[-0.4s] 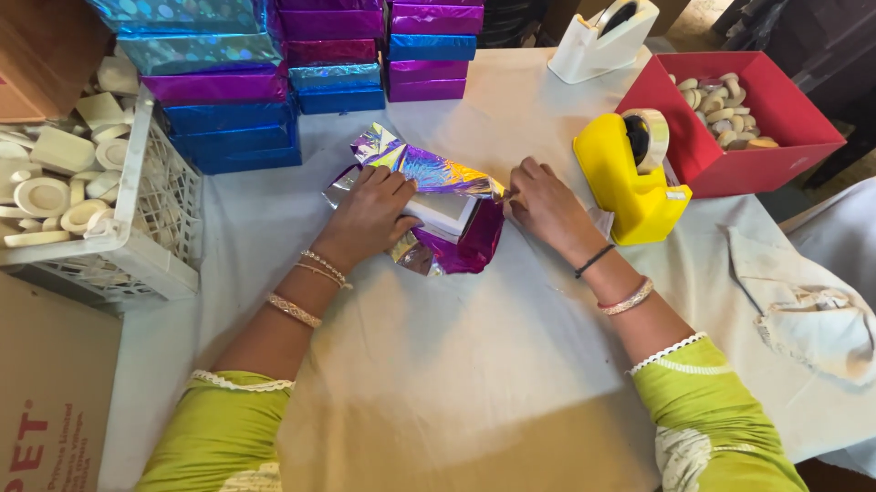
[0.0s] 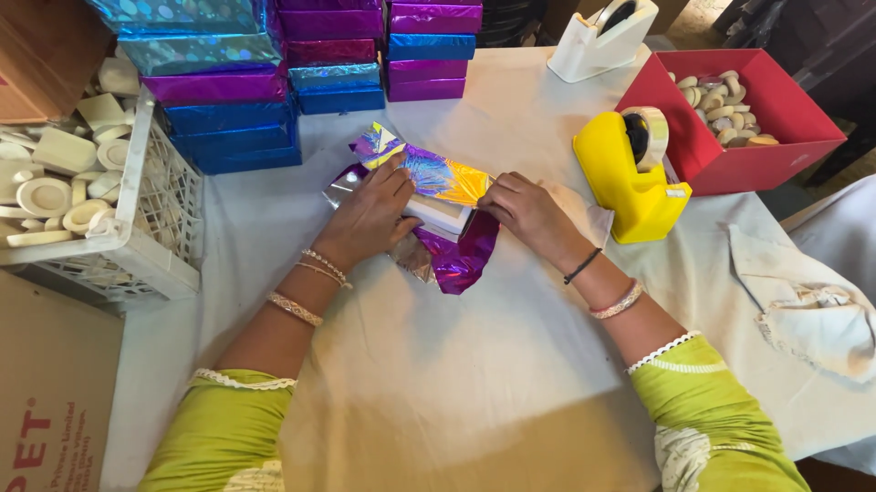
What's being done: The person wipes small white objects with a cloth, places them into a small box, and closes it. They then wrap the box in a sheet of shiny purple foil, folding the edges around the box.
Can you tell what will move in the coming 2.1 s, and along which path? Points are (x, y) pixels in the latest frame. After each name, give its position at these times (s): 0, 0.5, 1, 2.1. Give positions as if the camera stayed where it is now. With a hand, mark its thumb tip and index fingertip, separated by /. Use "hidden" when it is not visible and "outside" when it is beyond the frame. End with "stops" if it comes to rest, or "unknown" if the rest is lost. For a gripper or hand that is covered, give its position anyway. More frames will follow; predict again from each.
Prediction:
left hand: (414, 227)/(413, 186) (414, 225)/(435, 183) (414, 219)/(444, 185) (414, 218)/(441, 187)
right hand: (487, 214)/(484, 204) (487, 214)/(489, 208) (481, 220)/(479, 214) (484, 235)/(477, 229)

